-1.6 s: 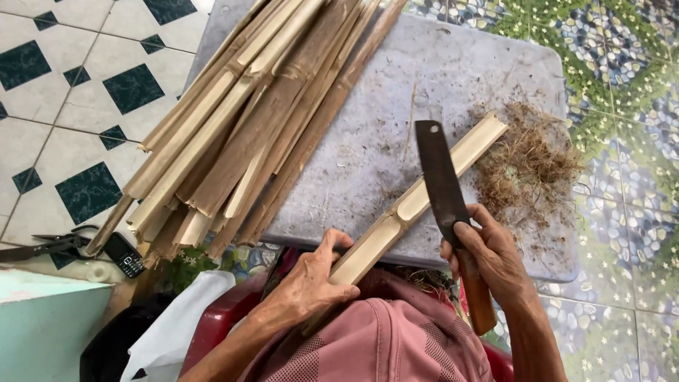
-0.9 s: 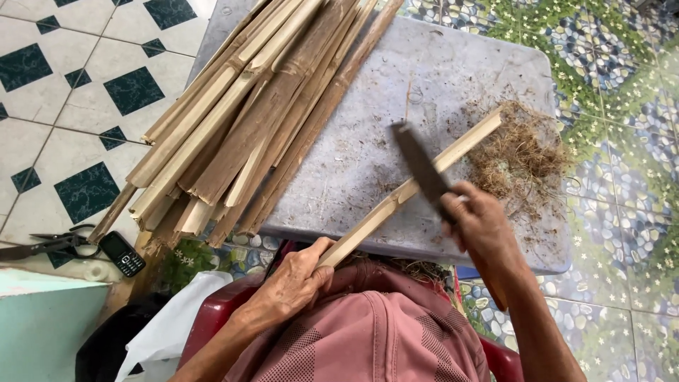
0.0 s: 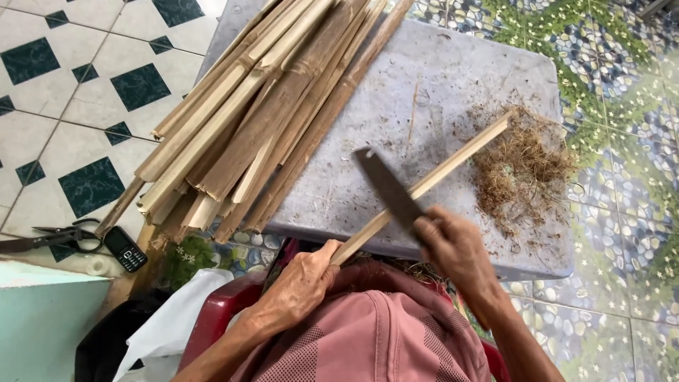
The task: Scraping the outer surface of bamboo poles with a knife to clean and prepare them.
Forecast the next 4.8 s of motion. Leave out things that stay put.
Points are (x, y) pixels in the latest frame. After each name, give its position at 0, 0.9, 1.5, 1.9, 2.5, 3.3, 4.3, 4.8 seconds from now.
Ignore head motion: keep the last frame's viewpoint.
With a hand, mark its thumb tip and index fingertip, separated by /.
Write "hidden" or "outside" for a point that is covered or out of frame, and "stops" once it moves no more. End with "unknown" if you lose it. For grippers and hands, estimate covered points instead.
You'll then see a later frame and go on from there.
knife with dark blade and wooden handle: (421, 230) (434, 228) (434, 241) (441, 239) (434, 239) (470, 233) (442, 228) (439, 215)
left hand: (337, 262)/(345, 264) (335, 266)/(346, 258) (330, 265)/(344, 250) (329, 264)/(342, 256) (331, 266)/(341, 260) (343, 265)/(348, 266) (353, 256)/(350, 287) (343, 248)/(361, 251)
right hand: (423, 228)/(415, 230) (436, 229)/(430, 238) (438, 237)/(428, 243) (445, 233)/(436, 236) (440, 241)/(431, 242) (475, 230)/(467, 232) (446, 224)/(437, 231) (438, 198)/(433, 207)

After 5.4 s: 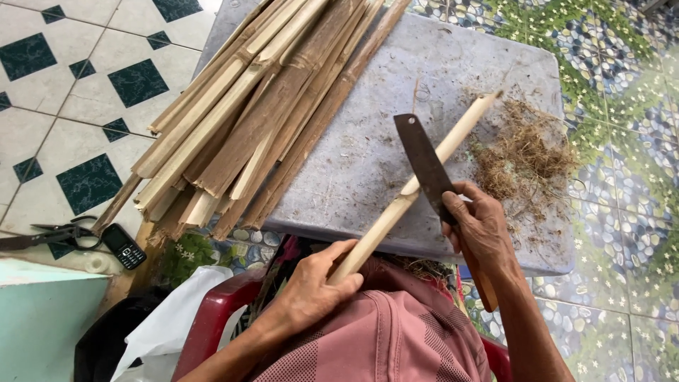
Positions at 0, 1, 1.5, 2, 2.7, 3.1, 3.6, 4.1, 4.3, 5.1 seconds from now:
knife with dark blade and wooden handle: (446, 206) (434, 227) (434, 230) (434, 227) (426, 229) (426, 234) (424, 235) (428, 226) (428, 230) (436, 214)
split bamboo strip: (407, 197) (402, 184) (401, 183) (399, 181) (408, 190) (410, 195) (409, 195) (409, 194) (409, 194) (410, 188)
left hand: (359, 278)/(360, 240) (342, 252)/(354, 231) (342, 251)/(354, 228) (341, 248)/(353, 227) (359, 266)/(373, 237) (367, 274)/(384, 260) (367, 270)/(385, 254) (367, 269)/(373, 276) (369, 268)/(370, 285) (362, 267)/(378, 241)
right hand: (446, 196)/(439, 199) (427, 224)/(424, 223) (433, 218)/(430, 226) (432, 218)/(430, 226) (431, 231)/(429, 213) (425, 238)/(426, 216) (433, 241)/(423, 213) (433, 225)/(429, 212) (431, 230)/(429, 207) (439, 211)/(439, 202)

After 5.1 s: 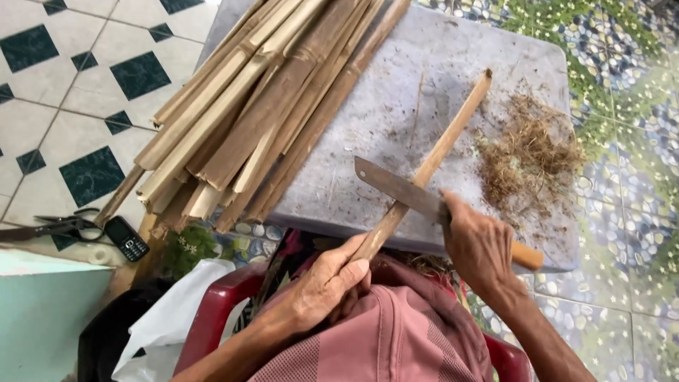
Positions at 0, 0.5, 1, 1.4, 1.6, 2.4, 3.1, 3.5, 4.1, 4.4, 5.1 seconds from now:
knife with dark blade and wooden handle: (442, 211) (448, 212) (449, 209) (439, 218) (433, 227) (448, 199) (443, 201) (432, 219) (427, 219) (428, 217) (433, 216)
split bamboo strip: (417, 185) (418, 185) (417, 182) (415, 184) (414, 183) (407, 178) (406, 178) stops
left hand: (368, 264)/(384, 238) (372, 262)/(383, 266) (370, 260)/(382, 259) (371, 259)/(372, 274) (372, 257)/(367, 278) (366, 255)/(377, 263) (366, 257)/(382, 250) (367, 259)/(375, 265) (366, 253)/(384, 234) (368, 257)/(381, 230) (371, 257)/(386, 249)
right hand: (445, 209)/(445, 200) (451, 207)/(454, 190) (451, 203)/(456, 184) (445, 215)/(442, 215) (435, 222)/(434, 192) (455, 190)/(451, 185) (445, 196)/(449, 202) (438, 205)/(442, 204) (442, 213)/(431, 182) (433, 211)/(430, 186) (439, 212)/(440, 180)

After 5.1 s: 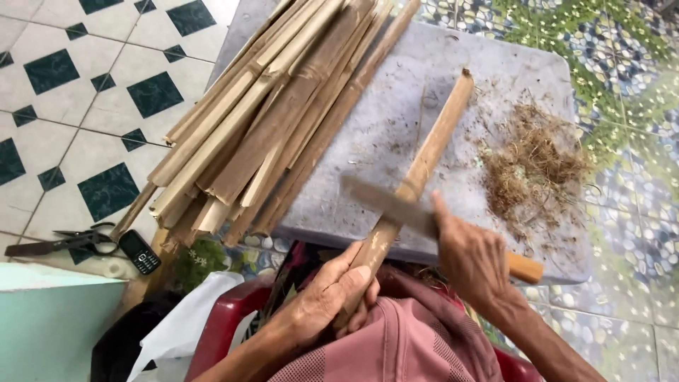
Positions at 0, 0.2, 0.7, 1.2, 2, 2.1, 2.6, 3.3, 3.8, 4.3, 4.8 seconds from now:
knife with dark blade and wooden handle: (435, 226) (444, 214) (433, 222) (436, 214) (435, 220) (440, 209) (433, 218) (433, 222) (434, 219) (434, 215) (434, 213)
left hand: (371, 268)/(387, 259) (372, 269)/(379, 272) (369, 266)/(384, 247) (373, 266)/(377, 278) (367, 262)/(390, 245) (367, 262)/(384, 259) (366, 262)/(391, 246) (364, 259)/(376, 273) (361, 258)/(371, 288) (358, 258)/(369, 281) (357, 256)/(366, 282)
right hand: (441, 221)/(440, 190) (451, 207)/(448, 206) (438, 220)/(438, 191) (448, 210)/(441, 224) (440, 216)/(438, 194) (445, 205)/(446, 212) (444, 216)/(441, 233) (434, 222)/(436, 194) (438, 219)/(436, 194) (437, 215)/(437, 198) (440, 214)/(436, 195)

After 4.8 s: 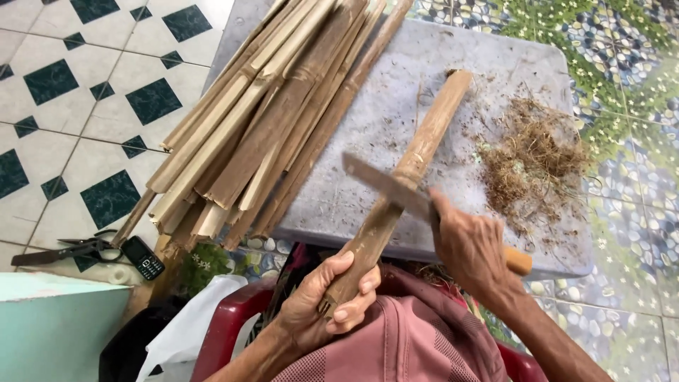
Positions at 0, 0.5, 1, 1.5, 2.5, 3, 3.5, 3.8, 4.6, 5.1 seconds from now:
knife with dark blade and wooden handle: (432, 210) (438, 199) (439, 201) (443, 200) (436, 205) (443, 200) (438, 204) (434, 205) (446, 205) (445, 205)
left hand: (354, 256)/(364, 282) (357, 260)/(371, 255) (362, 258)/(384, 250) (361, 259)/(378, 256) (364, 259)/(387, 248) (365, 261)/(384, 257) (366, 264)/(382, 261) (366, 265)/(383, 261) (370, 270)/(381, 273) (373, 269)/(381, 282)
right hand: (438, 211)/(433, 193) (442, 198)/(441, 189) (443, 201)/(443, 187) (445, 197)/(447, 184) (442, 203)/(440, 187) (453, 197)/(448, 181) (445, 199)/(441, 190) (442, 202)/(438, 186) (448, 200)/(453, 217) (446, 202)/(454, 216)

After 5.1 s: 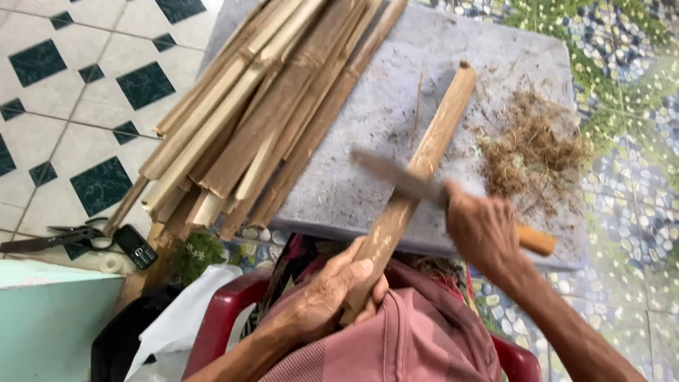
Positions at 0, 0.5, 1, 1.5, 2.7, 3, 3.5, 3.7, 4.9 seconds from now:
knife with dark blade and wooden handle: (446, 197) (442, 198) (440, 201) (439, 201) (439, 205) (442, 197) (438, 194) (431, 208) (441, 213)
left hand: (375, 261)/(382, 275) (373, 261)/(386, 256) (376, 261)/(378, 277) (374, 261)/(382, 266) (378, 266)/(376, 280) (372, 258)/(384, 252) (372, 258)/(385, 235) (373, 259)/(388, 244) (367, 259)/(382, 246)
right hand: (447, 195)/(455, 209) (444, 195)/(449, 210) (443, 195)/(446, 208) (441, 196)/(445, 203) (445, 198)/(448, 216) (444, 192)/(450, 206) (440, 195)/(442, 206) (432, 202)/(440, 213) (428, 220)/(431, 172)

